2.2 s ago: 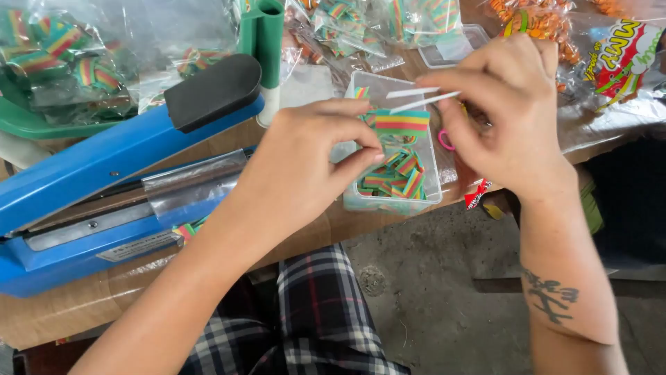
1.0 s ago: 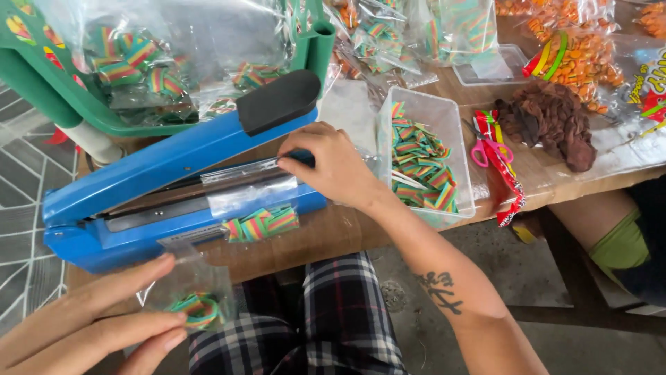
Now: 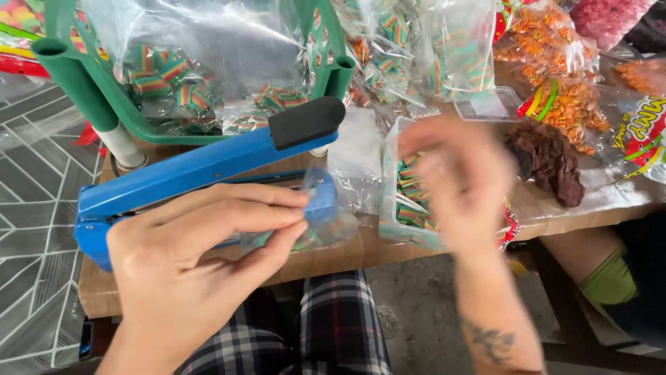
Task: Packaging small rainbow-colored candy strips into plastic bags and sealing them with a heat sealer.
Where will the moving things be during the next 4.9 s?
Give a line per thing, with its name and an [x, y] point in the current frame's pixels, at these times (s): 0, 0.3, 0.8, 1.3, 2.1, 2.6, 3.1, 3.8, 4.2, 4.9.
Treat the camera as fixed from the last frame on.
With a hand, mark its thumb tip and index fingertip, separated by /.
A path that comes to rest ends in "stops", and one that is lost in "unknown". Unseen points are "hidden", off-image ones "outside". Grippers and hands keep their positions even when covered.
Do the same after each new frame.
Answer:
blue heat sealer: [203, 182] [203, 182] [203, 182] [203, 182] [203, 182] [203, 182] [203, 182] [203, 182] [203, 182] [212, 196]
small clear bag of rainbow candy: [312, 221] [306, 234] [324, 224] [325, 228] [297, 226] [275, 214] [273, 214] [270, 214] [267, 215] [264, 216]
left hand: [302, 213]/[296, 223] [306, 195]/[303, 204] [276, 224]/[300, 210] [296, 228]/[277, 201] [267, 226]/[270, 215] [226, 157]/[190, 166] [263, 176]/[262, 183] [254, 182]/[259, 182] [254, 189]/[252, 180] [262, 184]/[254, 177]
right hand: [430, 150]/[414, 134] [343, 228]/[323, 207] [402, 205]/[368, 201] [400, 188]/[371, 193] [339, 212]/[333, 201] [300, 180]/[298, 187] [300, 180]/[299, 187] [304, 170]/[303, 178] [301, 174]/[299, 177] [338, 128]/[322, 107]

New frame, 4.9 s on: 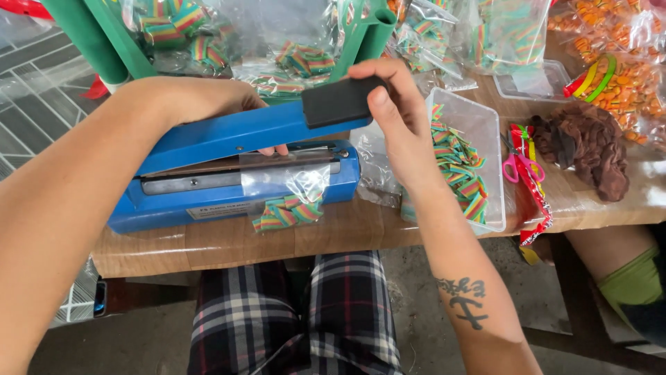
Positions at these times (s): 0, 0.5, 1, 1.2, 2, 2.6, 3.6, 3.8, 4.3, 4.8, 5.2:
blue heat sealer: [234, 167] [241, 176] [232, 179] [221, 185] [223, 181] [223, 183] [225, 182] [226, 181] [231, 179] [231, 174] [238, 173]
small clear bag of rainbow candy: [285, 190] [302, 226] stops
left hand: [285, 155]/[276, 146] [264, 143]/[277, 149] [338, 101]/[317, 112] [392, 98]/[361, 119] [391, 100]/[356, 126] [389, 102]/[356, 128] [388, 104]/[357, 130] [388, 104]/[358, 130] [393, 105]/[362, 129] [387, 104]/[362, 124] [387, 102]/[362, 123]
right hand: [379, 95]/[360, 70] [375, 127]/[353, 116] [367, 133]/[349, 123] [363, 129]/[358, 102] [365, 128]/[359, 91] [365, 129]/[354, 95] [366, 128]/[366, 88] [367, 131]/[366, 91] [373, 129]/[374, 91] stops

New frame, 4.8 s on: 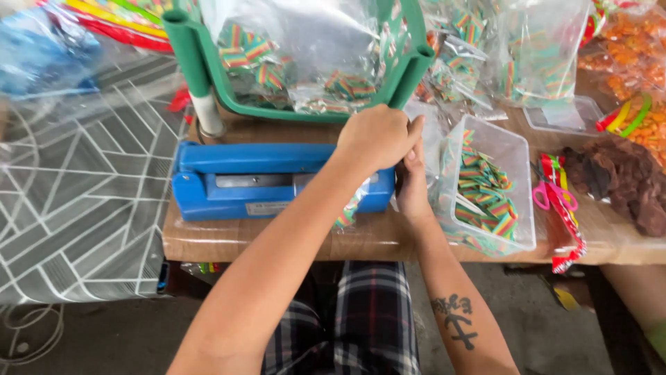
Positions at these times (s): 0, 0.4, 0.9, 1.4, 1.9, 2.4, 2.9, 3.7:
left hand: [421, 127]/[396, 144] [421, 125]/[396, 143] [424, 116]/[411, 121] [265, 243]/[273, 238] [268, 240]/[272, 230] stops
right hand: [407, 148]/[406, 115] [405, 147]/[408, 115] [407, 152]/[395, 135] [408, 149]/[385, 137] [415, 116]/[390, 105] [300, 207]/[315, 160] [264, 204]/[287, 158] [299, 202]/[326, 151]

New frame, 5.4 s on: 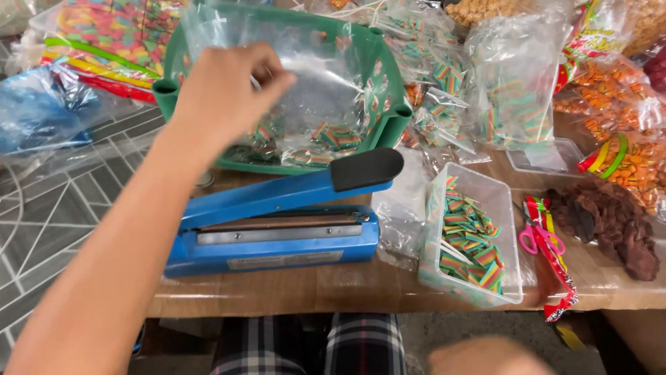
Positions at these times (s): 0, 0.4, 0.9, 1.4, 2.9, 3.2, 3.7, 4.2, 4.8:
white plastic tweezers: [454, 251] [454, 251] [454, 251] hidden [448, 245] [464, 226] [450, 228] [444, 232] [479, 219]
small clear bag of rainbow candy: hidden hidden [261, 89] [301, 70] [380, 260] [368, 254] [369, 251] [381, 246] [395, 250]
left hand: [291, 81]/[279, 93] [256, 88]/[260, 83] [274, 60]/[239, 41] [270, 10]/[243, 1] [387, 266]/[384, 262] [363, 261]/[371, 249] [365, 263]/[371, 258] [375, 261]/[379, 260] [388, 263]/[392, 262]
right hand: outside/[483, 372] [562, 343]/[493, 307] [513, 325]/[466, 300] [468, 282]/[457, 243] [447, 253]/[453, 247] [472, 225]/[462, 223] [453, 225]/[446, 230] [450, 232]/[445, 231] [492, 214]/[487, 212]

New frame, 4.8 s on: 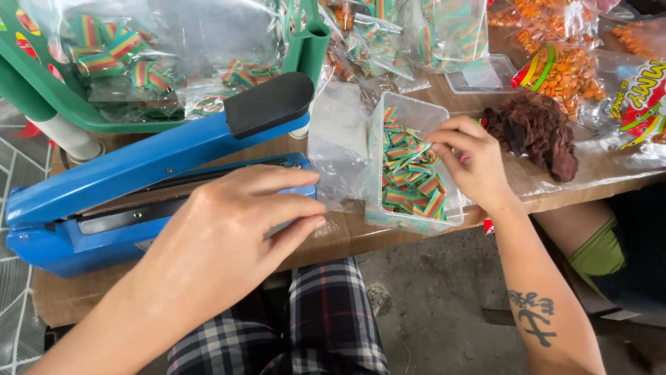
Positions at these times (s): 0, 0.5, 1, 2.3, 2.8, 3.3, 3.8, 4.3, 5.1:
white plastic tweezers: [420, 151] [455, 135] [400, 159] [428, 174] [425, 171] [448, 156] [439, 185] [435, 196] [462, 132]
small clear bag of rainbow candy: [323, 203] [371, 188] [359, 189] [346, 188] [348, 189] [347, 185] [346, 189] [345, 186] [371, 194]
rainbow candy strips: [408, 162] [431, 162] [374, 169] hidden hidden hidden hidden hidden hidden
rainbow candy strips: hidden hidden hidden hidden hidden hidden hidden [436, 206] [445, 144]
left hand: [316, 220]/[322, 217] [368, 202]/[357, 214] [371, 212]/[364, 217] [341, 200]/[344, 205] [343, 201]/[347, 205] [342, 202]/[345, 208] [347, 202]/[349, 209] [351, 199]/[352, 206] [380, 192]/[375, 199]
right hand: [433, 143]/[428, 142] [454, 140]/[440, 134] [420, 153]/[399, 146] [430, 164]/[427, 173] [431, 164]/[422, 171] [450, 158]/[438, 160] [448, 183]/[434, 184] [444, 184]/[434, 197] [468, 129]/[459, 124]

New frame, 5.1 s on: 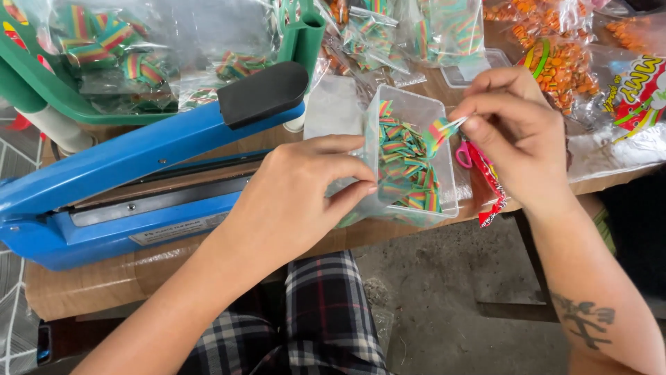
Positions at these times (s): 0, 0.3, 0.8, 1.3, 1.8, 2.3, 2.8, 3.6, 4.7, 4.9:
white plastic tweezers: [454, 124] [407, 153] hidden hidden hidden hidden [386, 182] stops
small clear bag of rainbow candy: [362, 185] [369, 181] [368, 189] [330, 168] [299, 172] [301, 181] [250, 193] [225, 198] [234, 196] [233, 195]
rainbow candy strips: [437, 135] [387, 163] hidden hidden hidden hidden hidden hidden hidden hidden
left hand: [372, 183]/[367, 190] [381, 189]/[383, 191] [377, 170]/[374, 176] [342, 232]/[266, 103] [260, 220]/[300, 189] [256, 215]/[271, 191] [223, 220]/[236, 207] [187, 181]/[149, 189] [222, 168]/[203, 158] [218, 165]/[199, 159]
right hand: [459, 120]/[450, 116] [424, 147]/[410, 140] [393, 212]/[392, 150] [395, 190]/[351, 186] [375, 190]/[340, 190] [388, 190]/[359, 193] [313, 208]/[303, 196] [259, 161]/[260, 167] [266, 153]/[260, 149] [266, 155]/[263, 150]

